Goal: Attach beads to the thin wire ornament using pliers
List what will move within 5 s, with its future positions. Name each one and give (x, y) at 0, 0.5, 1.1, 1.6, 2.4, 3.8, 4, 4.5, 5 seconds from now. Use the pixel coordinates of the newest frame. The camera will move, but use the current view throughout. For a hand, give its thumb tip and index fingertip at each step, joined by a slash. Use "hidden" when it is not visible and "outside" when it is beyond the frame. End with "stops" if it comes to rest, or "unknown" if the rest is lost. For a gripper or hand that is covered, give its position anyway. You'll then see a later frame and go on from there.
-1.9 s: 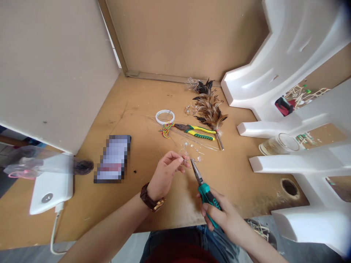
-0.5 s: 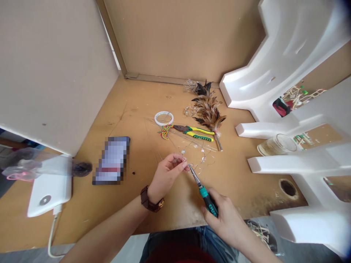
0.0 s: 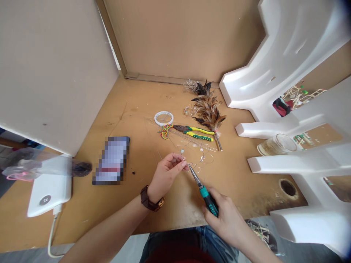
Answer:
teal needle-nose pliers: (205, 194) (205, 194) (204, 194) (205, 194) (211, 170) (221, 162) stops
thin beaded wire ornament: (192, 159) (192, 158) (192, 158) (192, 157) (187, 160) (184, 164) (183, 160) (186, 157) (185, 168)
left hand: (188, 163)/(185, 161) (188, 163)/(185, 161) (188, 163)/(185, 161) (188, 163)/(185, 161) (180, 154)/(187, 156) (183, 156)/(185, 157) (176, 149)/(178, 151) (177, 151)/(175, 152) (182, 155)/(179, 158)
right hand: (208, 207)/(203, 200) (207, 207)/(202, 200) (206, 207)/(202, 201) (207, 207)/(203, 201) (211, 177)/(213, 162) (190, 163)/(188, 163) (193, 159)/(190, 158) (200, 153)/(190, 151) (195, 158)/(189, 157)

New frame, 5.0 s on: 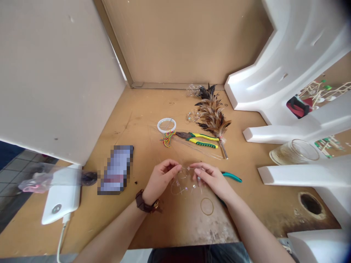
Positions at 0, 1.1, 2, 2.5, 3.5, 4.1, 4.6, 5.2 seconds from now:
thin beaded wire ornament: (185, 180) (189, 171) (188, 174) (189, 177) (190, 179) (194, 173) (193, 177) (195, 174)
left hand: (181, 167)/(179, 169) (180, 166)/(183, 161) (180, 165)/(183, 169) (183, 167)/(185, 171) (182, 168)/(187, 166) (188, 184)/(190, 158) (193, 188)/(192, 159) (188, 175)/(193, 166)
right hand: (195, 170)/(190, 168) (195, 168)/(191, 161) (193, 179)/(192, 157) (191, 185)/(190, 160) (193, 181)/(191, 165) (196, 175)/(196, 161) (195, 178)/(194, 161) (197, 178)/(197, 157)

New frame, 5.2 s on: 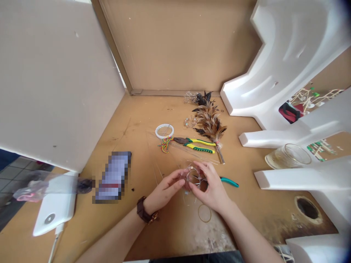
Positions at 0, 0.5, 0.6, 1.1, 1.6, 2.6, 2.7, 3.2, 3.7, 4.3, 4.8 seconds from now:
thin beaded wire ornament: (191, 180) (188, 181) (187, 182) (187, 179) (185, 181) (189, 168) (190, 168) (191, 177) (193, 180) (195, 183) (194, 180)
left hand: (184, 180)/(190, 171) (183, 177)/(187, 178) (182, 177)/(186, 178) (180, 173)/(184, 176) (183, 177)/(183, 169) (183, 175)/(184, 181) (185, 177)/(187, 182) (183, 178)/(188, 171) (187, 184)/(189, 172) (190, 188)/(192, 179) (188, 185)/(189, 178)
right hand: (193, 183)/(194, 162) (196, 173)/(189, 174) (195, 173)/(190, 175) (191, 181)/(187, 168) (193, 174)/(190, 173) (200, 169)/(197, 163) (200, 169)/(197, 163) (200, 169)/(196, 167) (196, 177)/(194, 169) (194, 178)/(193, 172) (199, 173)/(193, 170)

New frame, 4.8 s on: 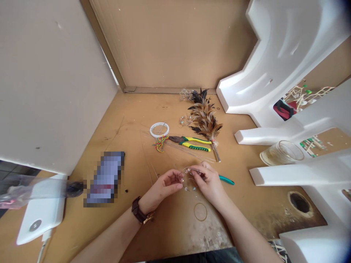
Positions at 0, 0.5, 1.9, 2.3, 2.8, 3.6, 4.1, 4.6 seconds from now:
left hand: (183, 185)/(184, 178) (182, 181)/(180, 179) (180, 182)/(182, 168) (176, 179)/(179, 170) (175, 179)/(177, 169) (176, 180)/(178, 169) (174, 177)/(177, 167) (184, 192)/(178, 162)
right hand: (194, 172)/(188, 169) (193, 170)/(187, 167) (193, 173)/(187, 164) (195, 173)/(184, 167) (183, 189)/(183, 161) (189, 181)/(185, 166) (190, 178)/(187, 165) (192, 174)/(190, 161)

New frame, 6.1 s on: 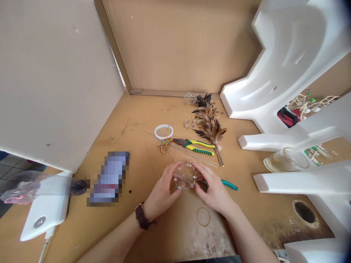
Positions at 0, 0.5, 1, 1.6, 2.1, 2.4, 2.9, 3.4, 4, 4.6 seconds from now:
thin beaded wire ornament: (186, 176) (188, 177) (189, 181) (190, 181) (188, 181) (188, 183) (187, 185) (188, 184) (190, 182) (191, 182)
left hand: (182, 186)/(181, 164) (184, 185)/(181, 164) (185, 188)/(185, 168) (182, 184)/(187, 174) (185, 183)/(182, 186) (180, 177)/(181, 179) (186, 185)/(187, 182) (184, 185)/(184, 183) (185, 184)/(186, 182) (187, 183)/(188, 180)
right hand: (198, 184)/(192, 164) (202, 184)/(194, 163) (185, 195)/(190, 161) (187, 194)/(188, 170) (192, 181)/(188, 175) (193, 180)/(189, 174) (192, 182)/(189, 174) (194, 183)/(192, 173) (195, 182)/(193, 170) (193, 184)/(195, 162)

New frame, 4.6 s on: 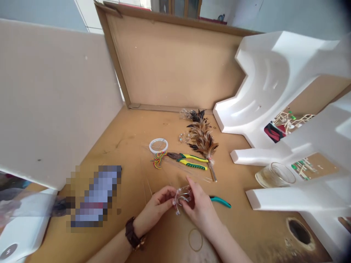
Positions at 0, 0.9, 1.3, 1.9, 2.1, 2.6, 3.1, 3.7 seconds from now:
left hand: (178, 200)/(179, 197) (176, 198)/(176, 198) (176, 198)/(175, 196) (177, 200)/(176, 198) (177, 200)/(177, 199) (176, 197)/(172, 197) (177, 200)/(174, 201) (177, 201)/(172, 204)
right hand: (184, 201)/(186, 177) (191, 192)/(186, 187) (187, 195)/(184, 186) (186, 195)/(184, 192) (188, 194)/(185, 190) (189, 195)/(187, 194) (182, 204)/(183, 207) (191, 193)/(188, 192)

